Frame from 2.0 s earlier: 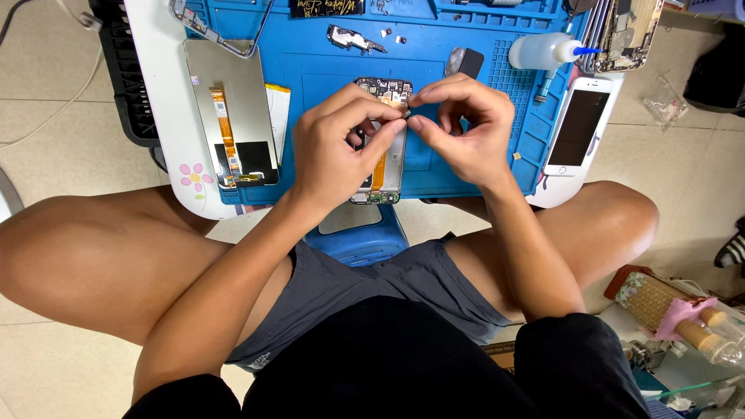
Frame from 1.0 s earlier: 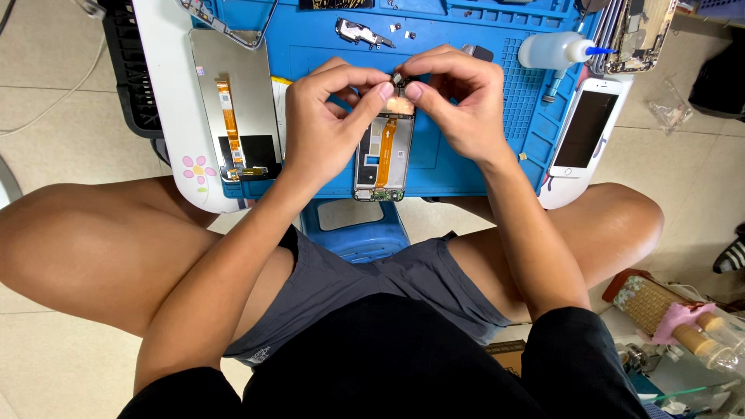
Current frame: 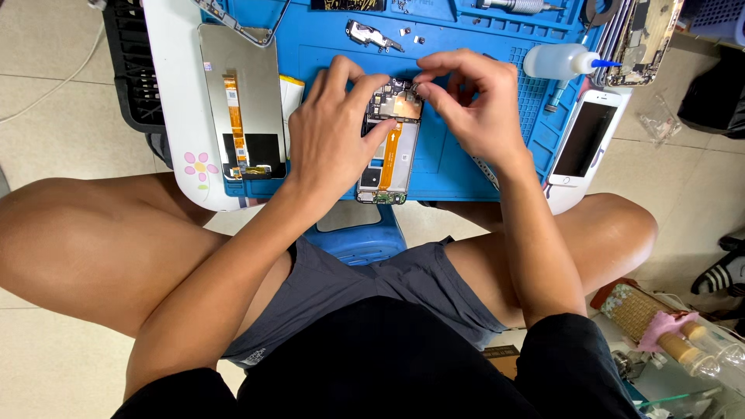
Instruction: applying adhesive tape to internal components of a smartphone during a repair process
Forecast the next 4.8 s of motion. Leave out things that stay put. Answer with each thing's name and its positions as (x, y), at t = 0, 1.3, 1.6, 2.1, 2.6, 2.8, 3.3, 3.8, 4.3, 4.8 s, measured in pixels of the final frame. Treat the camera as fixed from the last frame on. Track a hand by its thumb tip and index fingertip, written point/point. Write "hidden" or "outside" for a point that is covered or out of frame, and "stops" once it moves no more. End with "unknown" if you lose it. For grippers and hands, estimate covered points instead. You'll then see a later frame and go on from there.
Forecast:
tiny front camera module: (416, 86) (412, 96) (418, 104) (419, 113) (419, 118) (422, 114) (430, 85) (407, 88) (392, 92) (400, 86)
left hand: (395, 123)/(381, 83) (407, 105)/(405, 95) (400, 93)/(407, 102) (401, 103)/(409, 111) (412, 109)/(409, 118) (418, 119)/(412, 113) (366, 96)/(361, 82) (371, 109)/(365, 94) stops
right hand: (418, 83)/(419, 68) (416, 97)/(423, 81) (428, 101)/(423, 88) (417, 122)/(421, 105) (413, 123)/(422, 116) (419, 116)/(425, 110) (431, 87)/(438, 87) (410, 88)/(411, 82) (395, 96)/(394, 89) (403, 87)/(404, 85)

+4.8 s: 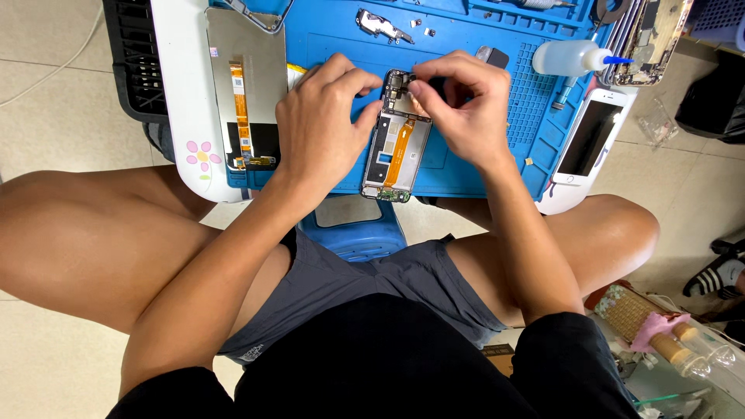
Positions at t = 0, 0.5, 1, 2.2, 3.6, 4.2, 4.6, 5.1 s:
opened smartphone chassis with orange flex cable: (398, 137) (402, 136) (403, 137) (420, 143) (416, 151) (420, 159) (419, 160) (419, 167)
tiny front camera module: (410, 79) (458, 74) (456, 91) (485, 90) (493, 86) (491, 93) (477, 109) (452, 118)
left hand: (379, 102)/(374, 86) (413, 126)/(385, 57) (410, 128)/(390, 70) (432, 114)/(429, 100) (380, 95)/(423, 83) (402, 111)/(433, 107) (404, 113)/(435, 113) (416, 118)/(446, 120)
right hand: (413, 80)/(414, 78) (461, 74)/(460, 68) (458, 93)/(458, 87) (494, 89)/(486, 89) (502, 89)/(497, 82) (498, 95)/(495, 87) (479, 112)/(482, 101) (455, 120)/(458, 112)

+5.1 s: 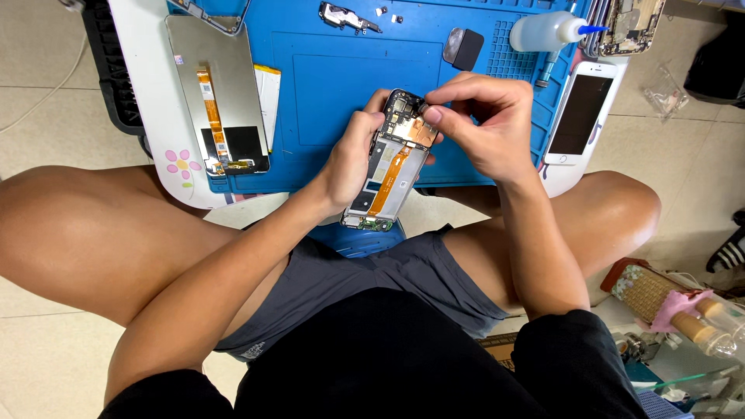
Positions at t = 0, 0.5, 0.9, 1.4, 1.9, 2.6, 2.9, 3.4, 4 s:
opened smartphone chassis with orange flex cable: (391, 159) (390, 162) (388, 163) (387, 164) (388, 165) (387, 165) (387, 166) (386, 172) (384, 174)
tiny front camera module: (423, 107) (417, 111) (414, 115) (411, 117) (408, 120) (410, 121) (415, 115) (406, 123) (408, 124)
left hand: (386, 110)/(418, 109) (381, 111)/(417, 111) (383, 112)/(414, 113) (389, 114)/(414, 116) (386, 121)/(413, 118) (385, 121)/(410, 119) (387, 117)/(411, 121) (395, 126)/(426, 118) (399, 128)/(422, 128)
right hand: (425, 109)/(428, 101) (421, 111)/(423, 107) (416, 115)/(420, 116) (416, 118)/(418, 121) (412, 122)/(412, 127) (407, 124)/(417, 115) (418, 115)/(423, 123) (411, 119)/(406, 132) (417, 123)/(414, 135)

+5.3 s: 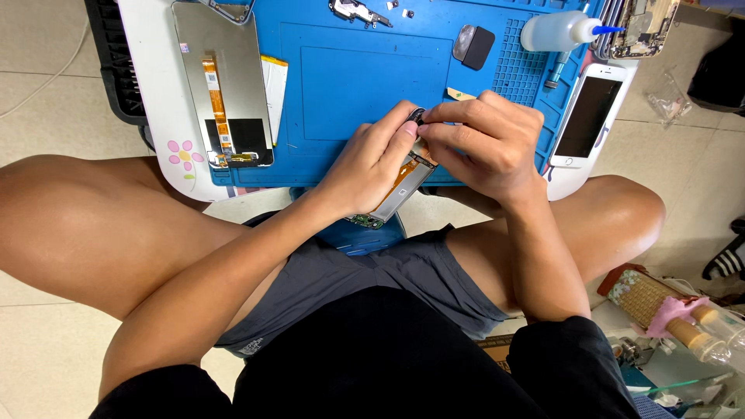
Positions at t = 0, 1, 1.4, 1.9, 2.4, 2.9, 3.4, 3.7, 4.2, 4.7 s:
opened smartphone chassis with orange flex cable: (397, 173) (415, 153) (418, 153) (417, 154) (415, 159) (413, 163) (410, 165) (403, 167) (408, 171) (429, 160)
left hand: (411, 126)/(424, 141) (407, 124)/(432, 126) (409, 129)/(431, 130) (412, 123)/(429, 129) (414, 128)/(429, 121) (408, 128)/(427, 126) (404, 125)/(421, 127) (399, 122)/(417, 127) (403, 126)/(422, 128) (413, 127)/(434, 114)
right hand: (427, 122)/(422, 135) (416, 126)/(425, 104) (420, 124)/(428, 103) (416, 125)/(425, 111) (419, 130)/(430, 115) (417, 132)/(426, 117) (415, 136)/(425, 122) (414, 135)/(418, 121) (418, 133)/(421, 117) (424, 127)/(424, 113)

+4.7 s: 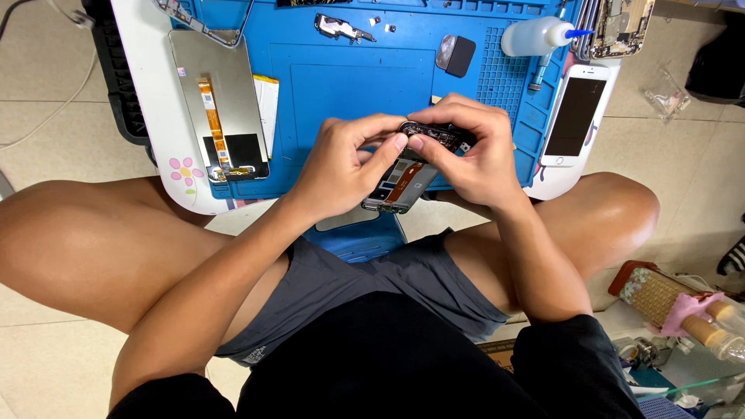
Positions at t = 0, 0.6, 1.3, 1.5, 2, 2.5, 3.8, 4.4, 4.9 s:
opened smartphone chassis with orange flex cable: (414, 166) (415, 165) (414, 166) (414, 167) (407, 171) (393, 160) (383, 149) stops
small black square camera module: (390, 28) (390, 28) (390, 28) (390, 28) (390, 28) (390, 28) (406, 40) (372, 122) (374, 119)
left hand: (397, 135)/(417, 122) (402, 144)/(420, 128) (399, 144)/(419, 130) (395, 140)/(418, 126) (403, 133)/(412, 116) (387, 117)/(389, 112) (373, 134)/(367, 87) (376, 139)/(369, 92) (375, 138)/(373, 93)
right hand: (408, 135)/(407, 122) (408, 139)/(409, 123) (407, 145)/(408, 129) (408, 146)/(410, 131) (412, 127)/(409, 111) (436, 76)/(424, 73) (413, 36)/(411, 41) (379, 111)/(375, 113) (382, 111)/(379, 117)

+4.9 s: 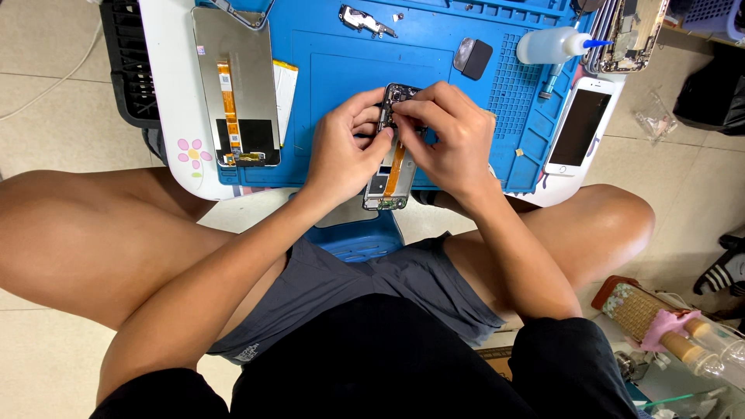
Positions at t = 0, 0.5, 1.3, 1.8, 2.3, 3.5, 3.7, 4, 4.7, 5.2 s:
opened smartphone chassis with orange flex cable: (395, 148) (394, 150) (412, 155) (414, 158) (412, 159) (406, 159) (406, 160) (406, 164) (403, 165) (400, 162)
small black square camera module: (393, 113) (395, 114) (408, 120) (409, 129) (411, 126) (405, 124) (402, 122) (401, 114) (397, 113) (394, 112)
left hand: (388, 135)/(390, 89) (385, 119)/(393, 98) (395, 133)/(410, 116) (391, 141)/(409, 124) (395, 138)/(410, 123) (394, 136)/(408, 123) (390, 136)/(406, 123) (391, 128)/(406, 112) (396, 126)/(402, 110) (391, 127)/(395, 109)
right hand: (400, 107)/(397, 112) (398, 112)/(398, 109) (403, 134)/(415, 117) (402, 139)/(417, 126) (406, 137)/(416, 123) (400, 133)/(404, 115) (398, 132)/(403, 115) (410, 124)/(407, 96) (406, 123)/(405, 97) (405, 119)/(406, 92)

